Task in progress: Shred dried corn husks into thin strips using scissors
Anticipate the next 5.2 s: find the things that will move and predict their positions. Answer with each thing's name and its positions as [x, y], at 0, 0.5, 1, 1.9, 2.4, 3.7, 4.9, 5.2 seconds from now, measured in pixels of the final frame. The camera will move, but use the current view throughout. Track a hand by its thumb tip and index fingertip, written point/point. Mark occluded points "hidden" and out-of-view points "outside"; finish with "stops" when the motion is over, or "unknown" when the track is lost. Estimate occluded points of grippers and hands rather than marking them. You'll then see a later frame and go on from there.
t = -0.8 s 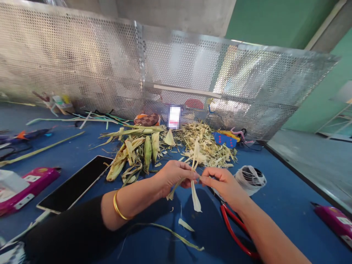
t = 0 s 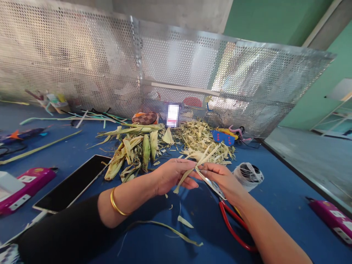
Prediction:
pale corn husk strips: [196, 168] [196, 173] [192, 167] [197, 176] [197, 179] [203, 165] [195, 173] [194, 171]
left hand: [200, 164]/[200, 169] [201, 168]/[199, 173] [198, 165]/[194, 170] [199, 179]/[200, 179] [201, 179]/[200, 182] [183, 158]/[196, 161] [199, 170]/[197, 174] [197, 167]/[196, 172]
right hand: [199, 170]/[208, 178] [195, 176]/[194, 178] [206, 164]/[203, 165] [197, 169]/[201, 174] [197, 168]/[202, 175] [206, 168]/[210, 176] [201, 164]/[202, 171] [203, 161]/[202, 171]

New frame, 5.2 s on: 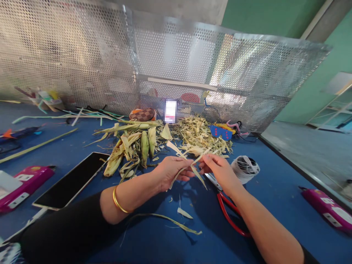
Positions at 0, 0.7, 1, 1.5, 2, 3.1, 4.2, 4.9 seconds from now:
pale corn husk strips: [192, 165] [196, 180] [189, 169] [184, 159] [184, 159] [193, 164] [187, 157] [195, 164]
left hand: [195, 161]/[194, 166] [203, 182]/[198, 192] [192, 167]/[194, 171] [186, 156]/[189, 156] [189, 156]/[191, 158] [197, 159]/[196, 162] [189, 154]/[186, 154] [198, 167]/[196, 170]
right hand: [201, 155]/[200, 165] [194, 166]/[195, 171] [197, 169]/[195, 171] [190, 173]/[187, 172] [189, 175]/[182, 169] [196, 161]/[197, 167] [195, 162]/[194, 160] [202, 161]/[200, 164]

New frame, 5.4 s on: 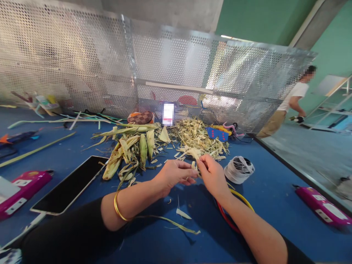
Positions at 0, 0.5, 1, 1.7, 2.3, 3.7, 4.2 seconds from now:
pale corn husk strips: [194, 166] [190, 162] [191, 164] [192, 165] [193, 167] [196, 177] [192, 169]
left hand: [199, 173]/[197, 174] [189, 161]/[190, 164] [190, 165]/[190, 166] [190, 164]/[190, 165] [191, 167]/[192, 168] [200, 182]/[196, 183] [197, 171]/[192, 175]
right hand: [198, 161]/[199, 167] [197, 162]/[195, 157] [198, 162]/[197, 166] [194, 165]/[198, 174] [193, 168]/[196, 177] [195, 160]/[196, 165] [195, 163]/[195, 163]

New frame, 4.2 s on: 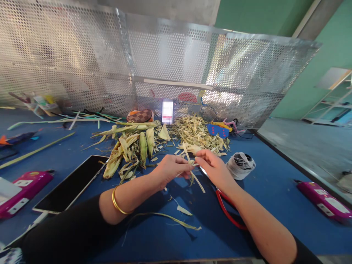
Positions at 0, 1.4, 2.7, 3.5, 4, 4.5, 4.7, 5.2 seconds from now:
pale corn husk strips: [192, 166] [185, 163] [194, 178] [189, 170] [186, 164] [187, 163] [185, 158] [187, 160]
left hand: [197, 168]/[192, 172] [193, 158]/[189, 162] [202, 179]/[195, 187] [201, 169]/[192, 174] [192, 158]/[190, 161] [194, 162]/[190, 160] [189, 158]/[188, 156] [191, 159]/[189, 162]
right hand: [195, 160]/[195, 160] [184, 187]/[178, 186] [190, 166]/[192, 170] [194, 165]/[198, 174] [191, 170]/[182, 167] [189, 177]/[183, 180] [195, 166]/[189, 160] [193, 168]/[197, 177]

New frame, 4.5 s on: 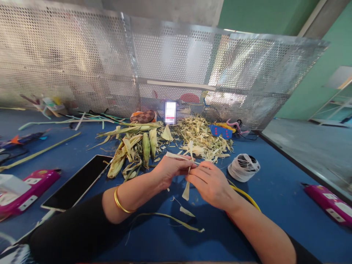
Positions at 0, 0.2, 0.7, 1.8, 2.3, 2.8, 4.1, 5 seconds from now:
pale corn husk strips: [190, 164] [187, 159] [190, 161] [197, 180] [193, 170] [191, 161] [193, 162] [194, 160]
left hand: [197, 163]/[193, 161] [192, 158]/[191, 156] [194, 160]/[192, 163] [203, 183]/[201, 190] [204, 167]/[197, 174] [196, 159]/[195, 163] [197, 164]/[197, 160] [195, 154]/[199, 160]
right hand: [192, 178]/[186, 181] [198, 167]/[192, 161] [196, 169]/[199, 178] [197, 162]/[199, 168] [198, 167]/[200, 174] [205, 164]/[198, 159] [192, 164]/[191, 164] [198, 164]/[200, 168]

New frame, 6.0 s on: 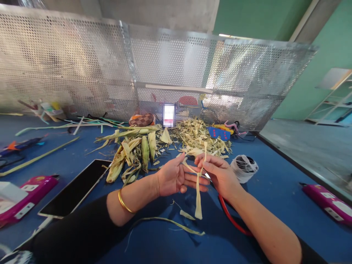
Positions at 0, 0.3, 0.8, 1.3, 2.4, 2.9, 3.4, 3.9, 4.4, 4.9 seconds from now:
pale corn husk strips: [199, 174] [201, 170] [199, 173] [190, 165] [195, 187] [187, 165] [185, 161] [186, 162] [189, 161] [187, 164]
left hand: [184, 151]/[203, 175] [185, 148]/[192, 162] [206, 177]/[203, 184] [193, 162]/[192, 163] [202, 183]/[198, 194] [191, 161]/[193, 166] [190, 156]/[192, 158] [191, 159]/[191, 156] [197, 164]/[197, 159] [196, 166]/[195, 164]
right hand: [202, 164]/[203, 171] [203, 161]/[203, 167] [196, 166]/[200, 174] [194, 171]/[196, 175] [197, 164]/[199, 171] [194, 171]/[191, 172] [197, 169]/[193, 170] [197, 169]/[195, 171] [198, 167]/[197, 170] [185, 181]/[180, 181]

